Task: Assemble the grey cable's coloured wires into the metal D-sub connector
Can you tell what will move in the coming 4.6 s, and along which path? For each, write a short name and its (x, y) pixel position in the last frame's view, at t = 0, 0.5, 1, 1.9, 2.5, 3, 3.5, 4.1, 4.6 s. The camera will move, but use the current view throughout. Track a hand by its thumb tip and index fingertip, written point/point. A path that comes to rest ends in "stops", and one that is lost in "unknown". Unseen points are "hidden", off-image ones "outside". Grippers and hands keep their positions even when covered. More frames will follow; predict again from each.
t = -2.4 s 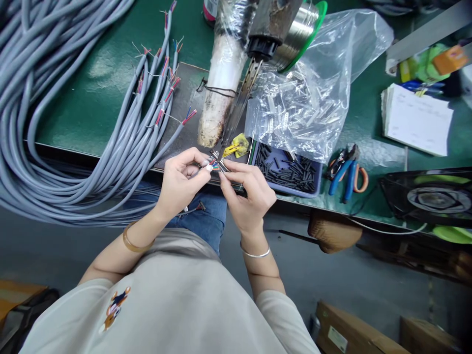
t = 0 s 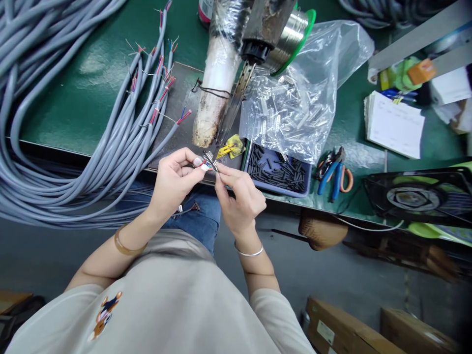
right hand: (217, 177)/(213, 179) (218, 176)/(214, 182) (218, 176)/(217, 182) (217, 172)/(216, 177) (217, 174)/(216, 182) (244, 183)/(250, 177) (220, 175)/(220, 181) (219, 174)/(219, 179) (219, 173)/(218, 176)

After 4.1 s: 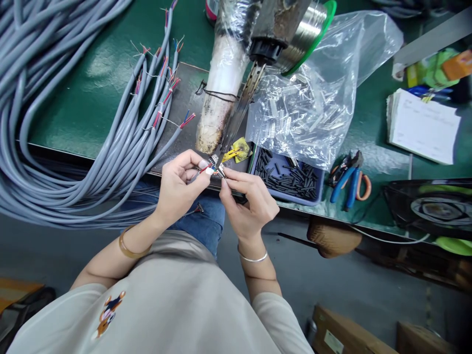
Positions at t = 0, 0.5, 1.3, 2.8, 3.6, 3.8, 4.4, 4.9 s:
left hand: (216, 173)/(204, 173) (215, 170)/(204, 172) (217, 183)/(205, 181) (216, 170)/(203, 171) (217, 169)/(203, 170) (218, 173)/(203, 171) stops

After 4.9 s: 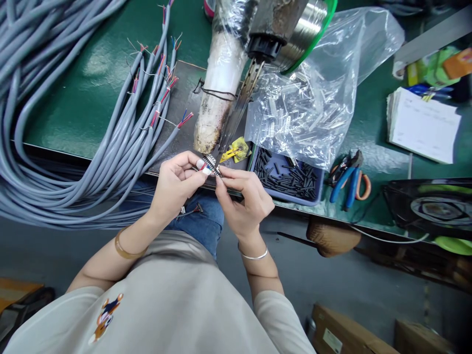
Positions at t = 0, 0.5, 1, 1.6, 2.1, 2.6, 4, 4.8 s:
metal D-sub connector: (211, 164) (211, 165) (211, 165) (211, 162) (217, 178) (205, 200) (215, 193) (210, 168)
grey cable with coloured wires: (190, 172) (190, 173) (190, 173) (190, 170) (193, 187) (176, 211) (189, 194) (187, 183)
left hand: (213, 173)/(202, 173) (212, 173)/(202, 173) (213, 172)/(202, 173) (215, 168)/(202, 170) (218, 188)/(206, 186) (200, 197)/(195, 192) (217, 198)/(202, 189) (211, 176)/(200, 176)
right hand: (218, 178)/(219, 185) (219, 178)/(219, 185) (217, 179)/(216, 182) (215, 177)/(214, 177) (227, 181)/(229, 185) (210, 211)/(209, 219) (219, 202)/(214, 206) (220, 182)/(216, 191)

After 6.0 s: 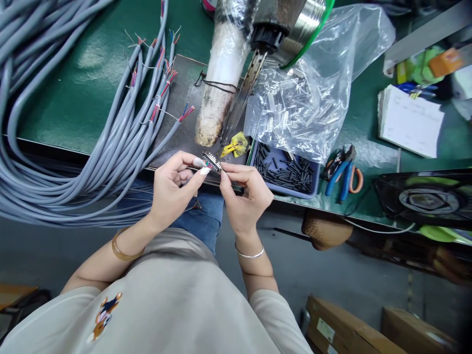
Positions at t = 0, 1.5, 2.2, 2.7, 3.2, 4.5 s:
metal D-sub connector: (212, 162) (214, 165) (214, 157) (218, 169) (213, 181) (216, 163)
grey cable with coloured wires: (187, 177) (191, 180) (192, 174) (192, 186) (186, 192) (190, 177)
left hand: (213, 170)/(201, 169) (208, 176)/(207, 177) (207, 167)/(209, 170) (210, 182)/(213, 181) (205, 191)/(201, 186) (206, 170)/(209, 173)
right hand: (224, 173)/(222, 178) (226, 178)/(227, 183) (218, 170)/(218, 172) (234, 181)/(231, 182) (247, 208)/(251, 201) (222, 176)/(220, 184)

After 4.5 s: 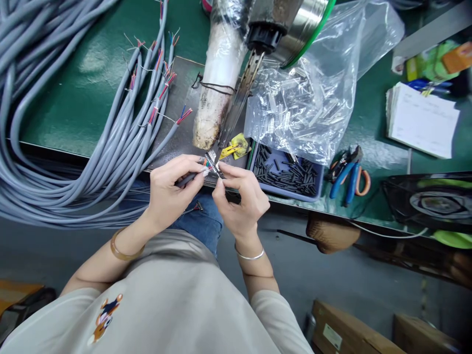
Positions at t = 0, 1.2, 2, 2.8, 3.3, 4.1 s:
metal D-sub connector: (214, 165) (223, 214) (214, 204) (215, 201) (210, 189) (209, 171)
grey cable with coloured wires: (187, 180) (185, 221) (187, 202) (185, 208) (183, 204) (184, 186)
left hand: (204, 173)/(207, 176) (198, 222)/(203, 209) (211, 205)/(205, 202) (205, 203)/(207, 197) (211, 206)/(206, 202) (207, 181)/(201, 180)
right hand: (220, 179)/(218, 187) (236, 210)/(232, 214) (263, 163)/(252, 166) (210, 206)/(210, 200) (222, 199)/(214, 190) (219, 185)/(221, 190)

